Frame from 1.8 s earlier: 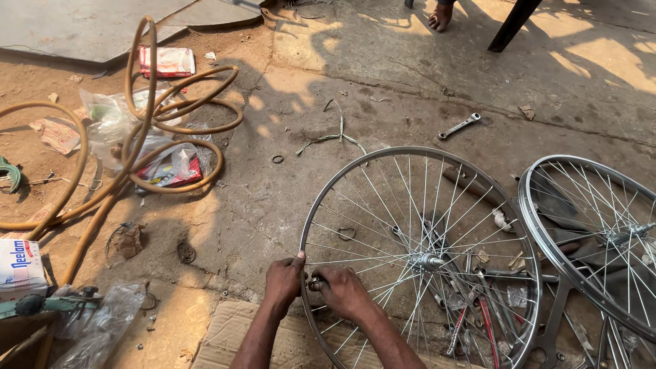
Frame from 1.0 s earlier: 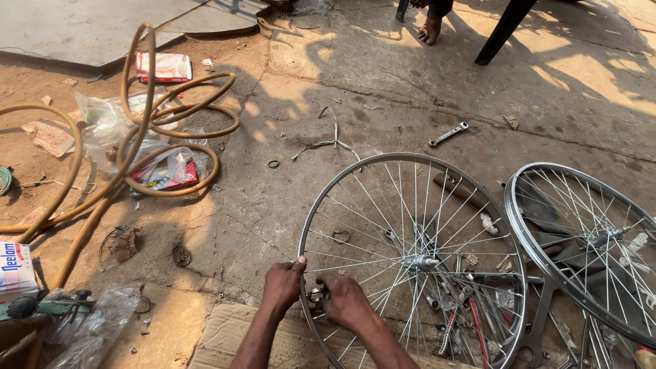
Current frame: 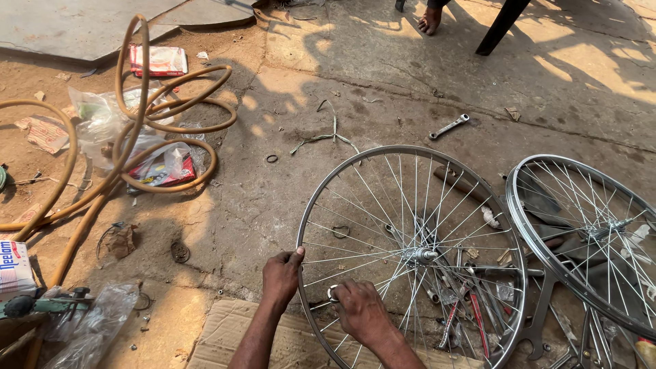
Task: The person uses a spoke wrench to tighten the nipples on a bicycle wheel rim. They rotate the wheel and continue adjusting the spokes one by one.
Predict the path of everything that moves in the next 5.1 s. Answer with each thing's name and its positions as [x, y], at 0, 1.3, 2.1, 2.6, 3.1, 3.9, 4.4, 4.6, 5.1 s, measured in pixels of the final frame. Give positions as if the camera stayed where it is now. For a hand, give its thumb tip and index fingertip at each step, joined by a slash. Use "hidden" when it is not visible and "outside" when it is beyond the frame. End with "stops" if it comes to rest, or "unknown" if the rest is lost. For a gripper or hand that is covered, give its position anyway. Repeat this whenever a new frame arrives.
small round metal spoke wrench: [334, 293] [332, 299] [337, 300] [340, 296] [339, 298] [356, 292] [339, 300] [338, 299] [333, 304]
left hand: [301, 248]/[299, 262] [320, 253]/[320, 263] [324, 252]/[322, 260] [327, 253]/[326, 264] [326, 254]/[325, 268] [326, 254]/[326, 266] [324, 255]/[325, 268] stops
right hand: [339, 302]/[336, 294] [349, 296]/[337, 284] [345, 298]/[337, 283] [341, 308]/[341, 297] [344, 309]/[342, 302] [358, 304]/[358, 295] [337, 306]/[335, 301] [345, 306]/[338, 293] [338, 311]/[337, 305]

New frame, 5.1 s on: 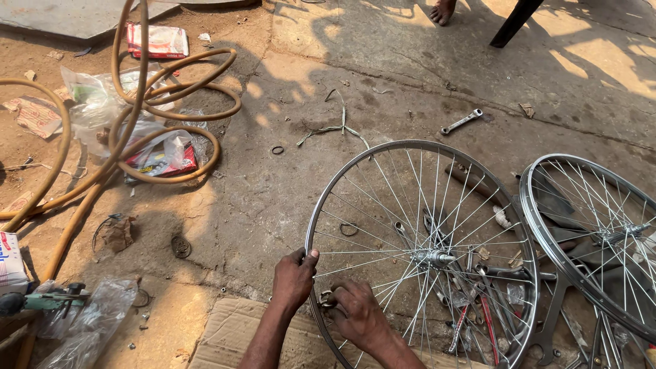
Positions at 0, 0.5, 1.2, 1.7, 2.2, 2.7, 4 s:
small round metal spoke wrench: [328, 299] [350, 285] [322, 297] [323, 296] [328, 297] [323, 296] [346, 295]
left hand: [316, 249]/[315, 262] [308, 252]/[297, 242] [313, 256]/[310, 261] [314, 253]/[314, 266] stops
right hand: [333, 307]/[332, 300] [348, 300]/[351, 291] [325, 297]/[324, 296] [333, 307]/[332, 300] [333, 299]/[330, 294] [338, 295]/[329, 286] [349, 307]/[345, 297]

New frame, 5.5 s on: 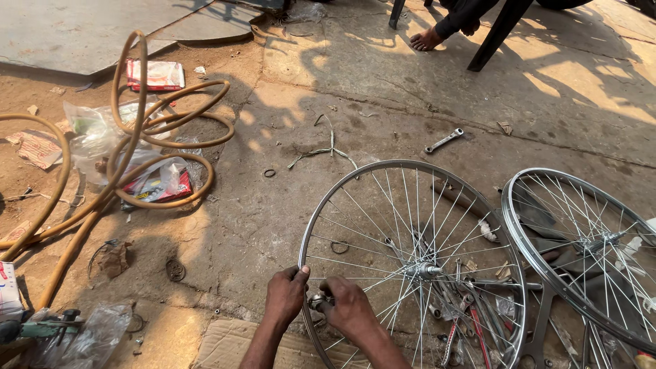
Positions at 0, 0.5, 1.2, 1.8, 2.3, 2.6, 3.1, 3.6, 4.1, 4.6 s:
small round metal spoke wrench: [318, 301] [310, 303] [331, 310] [314, 303] [310, 305] [316, 305] [310, 307] [313, 307] [317, 296] [315, 298]
left hand: [306, 268]/[307, 280] [304, 267]/[304, 280] [304, 285]/[293, 275] [301, 271]/[303, 283] [303, 270]/[301, 285] [304, 271]/[303, 287] [302, 272]/[300, 286] [301, 273]/[296, 285] [304, 266]/[302, 274] [305, 265]/[301, 271]
right hand: [325, 303]/[322, 294] [331, 305]/[321, 297] [331, 322]/[333, 313] [322, 307]/[320, 301] [328, 308]/[322, 301] [324, 305]/[321, 299] [331, 302]/[321, 299] [312, 311]/[312, 300] [316, 308]/[314, 289] [323, 307]/[318, 301]

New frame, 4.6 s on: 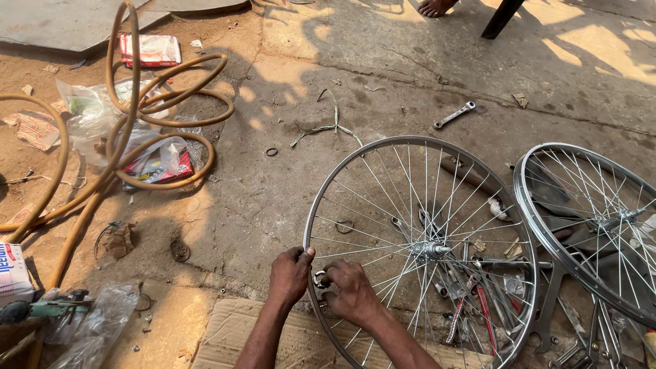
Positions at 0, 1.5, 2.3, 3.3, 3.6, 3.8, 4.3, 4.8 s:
small round metal spoke wrench: [322, 280] [323, 285] [323, 286] [338, 279] [332, 282] [321, 283] stops
right hand: [331, 289]/[325, 282] [328, 296]/[326, 290] [335, 299]/[325, 273] [341, 290]/[339, 281] [333, 284]/[331, 280] [324, 283]/[322, 276] [329, 293]/[319, 268] [339, 303]/[328, 283]

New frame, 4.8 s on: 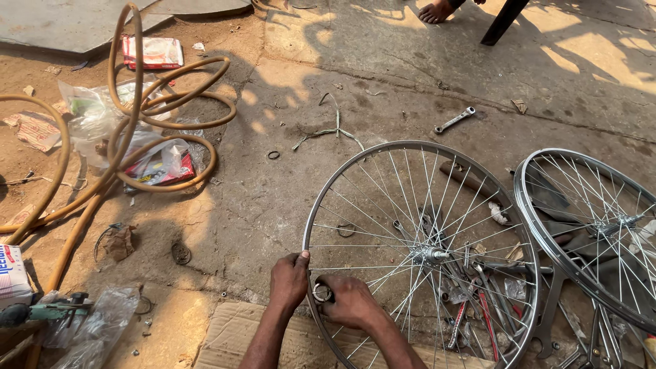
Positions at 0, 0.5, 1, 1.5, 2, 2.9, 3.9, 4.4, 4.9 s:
small round metal spoke wrench: [322, 292] [328, 291] [318, 295] [322, 293] [317, 296] [321, 297] [318, 276] [317, 280] [321, 281]
right hand: [337, 309]/[326, 288] [328, 288]/[328, 278] [337, 301]/[331, 295] [325, 298]/[326, 297] [326, 310]/[318, 284] [330, 312]/[323, 287] [322, 276]/[319, 273] [341, 277]/[332, 277] [338, 294]/[328, 275]

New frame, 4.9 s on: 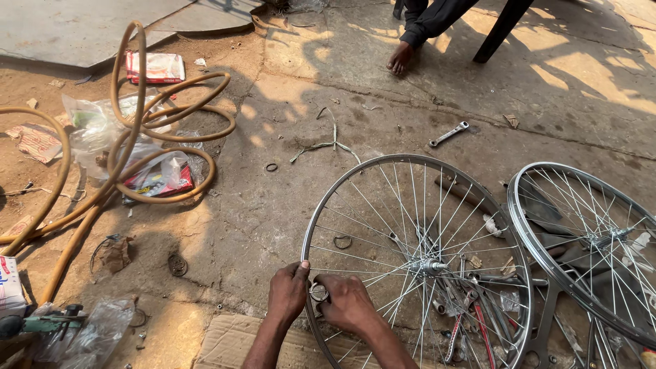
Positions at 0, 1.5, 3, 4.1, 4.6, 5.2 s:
right hand: [335, 306]/[325, 287] [325, 298]/[322, 292] [316, 296]/[316, 288] [319, 304]/[310, 283] [315, 302]/[316, 293] [323, 303]/[320, 300]

